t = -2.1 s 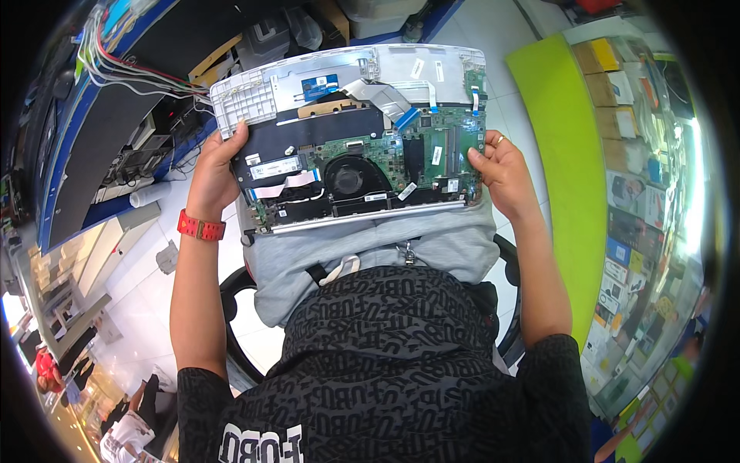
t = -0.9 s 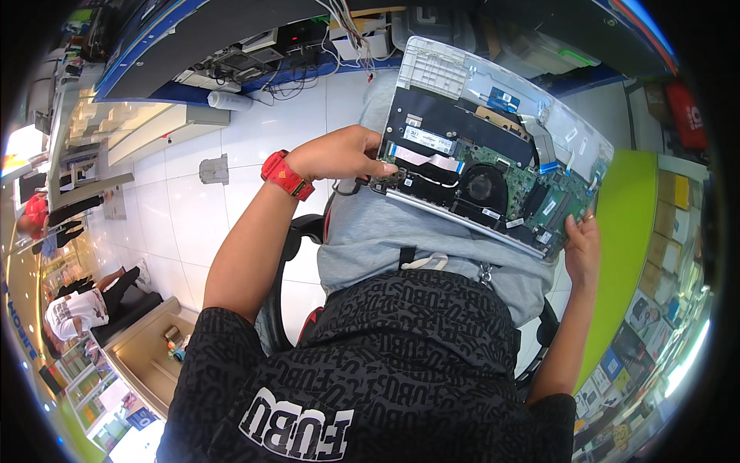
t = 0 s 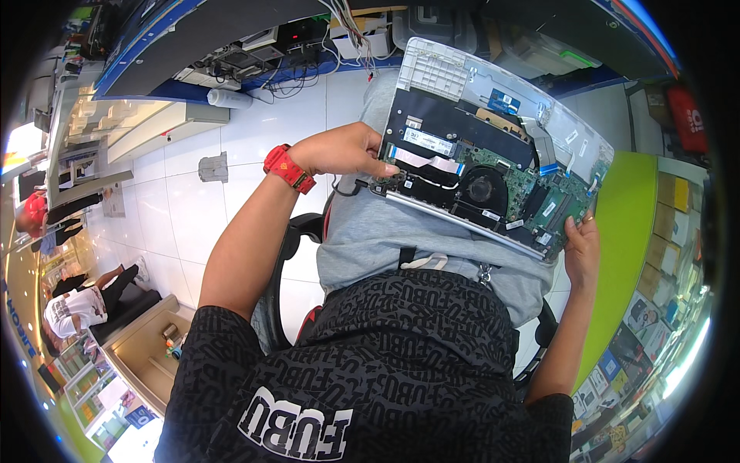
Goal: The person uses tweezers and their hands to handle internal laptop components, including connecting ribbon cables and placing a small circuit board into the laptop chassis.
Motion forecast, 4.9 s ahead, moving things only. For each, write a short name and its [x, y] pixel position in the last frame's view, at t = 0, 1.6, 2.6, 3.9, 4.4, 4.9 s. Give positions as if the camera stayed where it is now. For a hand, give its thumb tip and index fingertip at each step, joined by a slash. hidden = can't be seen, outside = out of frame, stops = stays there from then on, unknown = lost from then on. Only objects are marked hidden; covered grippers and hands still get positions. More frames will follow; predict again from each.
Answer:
left hand: [397, 174]/[381, 174] [400, 178]/[400, 155] [401, 176]/[404, 151] [395, 175]/[399, 150] [395, 173]/[399, 152] [399, 169]/[401, 144]
right hand: [571, 215]/[571, 198] [568, 217]/[568, 198] [567, 215]/[566, 200] [564, 214]/[563, 200] [565, 214]/[563, 201] [491, 234]/[527, 186]

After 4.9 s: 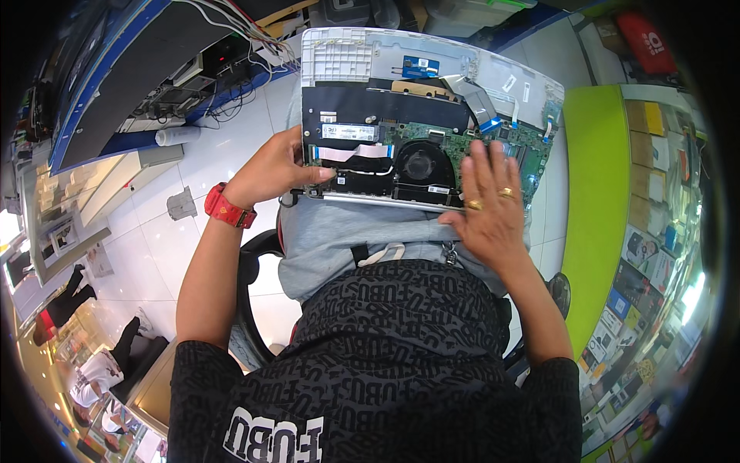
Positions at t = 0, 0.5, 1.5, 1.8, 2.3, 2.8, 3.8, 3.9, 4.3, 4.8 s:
left hand: [333, 168]/[331, 141] [321, 81]/[346, 94] [330, 85]/[354, 92] [330, 87]/[353, 93] [327, 84]/[351, 92] [321, 85]/[345, 90] [313, 88]/[332, 90] stops
right hand: [446, 209]/[473, 150] [431, 222]/[450, 153] [393, 214]/[406, 144] [385, 209]/[393, 145] [375, 197]/[387, 134] [383, 212]/[403, 137] [435, 199]/[478, 132] [439, 195]/[484, 129] [442, 200]/[483, 139] [451, 218]/[496, 163]

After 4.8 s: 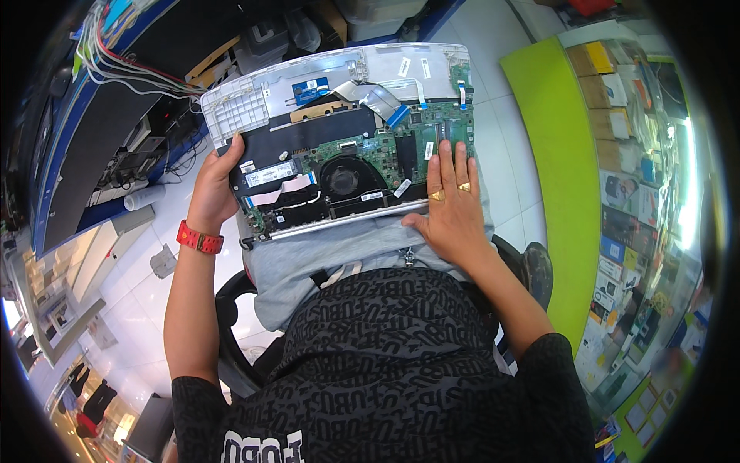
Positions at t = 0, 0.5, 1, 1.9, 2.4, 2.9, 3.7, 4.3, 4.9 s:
right hand: [400, 221]/[432, 154] [393, 240]/[396, 188] [409, 234]/[424, 185] [409, 224]/[429, 183] [400, 226]/[419, 177] [399, 227]/[417, 181] [378, 223]/[386, 184] [381, 223]/[389, 178] [361, 216]/[378, 155]

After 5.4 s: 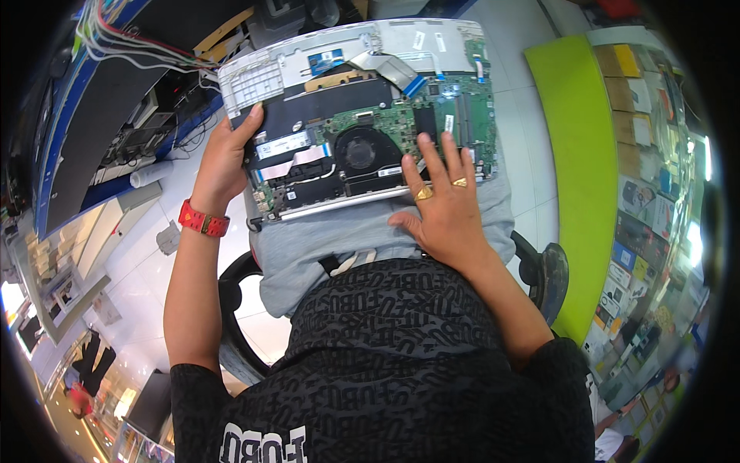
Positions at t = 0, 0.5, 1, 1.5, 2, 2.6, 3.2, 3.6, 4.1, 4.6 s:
open silver laptop with exposed motherboard: [358, 117] [359, 114] [358, 118] [363, 116] [363, 123] [365, 124] [362, 123] [355, 115] [359, 122] [362, 158]
black RAM module with gold contacts: hidden hidden hidden hidden hidden hidden hidden [373, 3] [369, 34] [372, 56]
black power cable with plug: hidden hidden hidden [250, 230] [250, 230] [250, 230] [250, 230] [250, 230] [262, 216] [249, 239]
left hand: [258, 105]/[268, 101] [256, 106]/[265, 102] [260, 110]/[269, 106] [271, 114]/[278, 108] [268, 125]/[275, 116] [266, 126]/[272, 116] [267, 123]/[269, 114] [270, 128]/[262, 133] [276, 220]/[263, 205] [261, 244]/[254, 240]
right hand: [390, 220]/[408, 159] [432, 203]/[470, 148] [434, 204]/[468, 153] outside unknown

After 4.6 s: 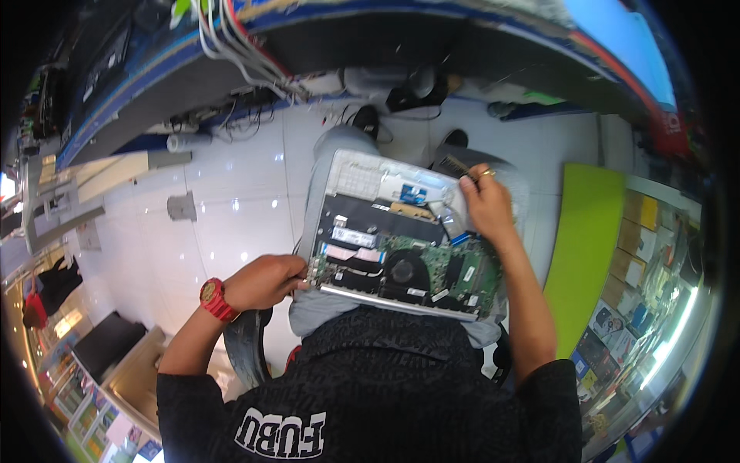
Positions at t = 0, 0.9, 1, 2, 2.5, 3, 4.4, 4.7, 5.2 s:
black RAM module with gold contacts: [458, 169] [458, 167] [449, 168] [399, 177] [394, 193] [396, 196] stops
gray curved-tip tweezers: outside outside outside [450, 59] [477, 143] [446, 174] stops
black power cable with plug: [297, 275] [322, 154] stops
left hand: [306, 284]/[299, 277] [438, 162]/[418, 145] [436, 161]/[417, 143] [408, 156]/[407, 152] [403, 170]/[402, 168] [401, 176]/[402, 173] stops
right hand: [465, 178]/[471, 175] [458, 174]/[464, 173] [451, 176]/[457, 175] outside [455, 146]/[460, 133] [429, 177]/[431, 170] [422, 179]/[424, 175] stops

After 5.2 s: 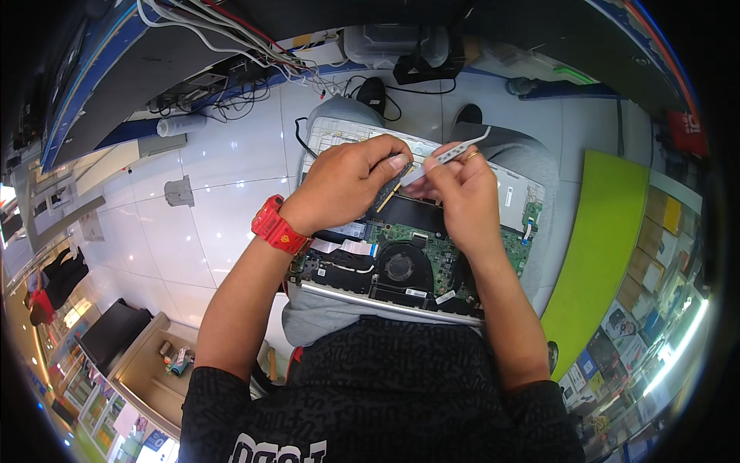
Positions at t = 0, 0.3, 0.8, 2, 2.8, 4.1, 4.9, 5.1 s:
gray curved-tip tweezers: [447, 156] [442, 160] [451, 153] [447, 158] [438, 170] [435, 171] [437, 169] [429, 175]
right hand: [427, 160]/[429, 155] [425, 161]/[427, 156] [431, 156]/[433, 152] [430, 157]/[432, 153] [419, 172]/[421, 167] [412, 175]/[414, 172] stops

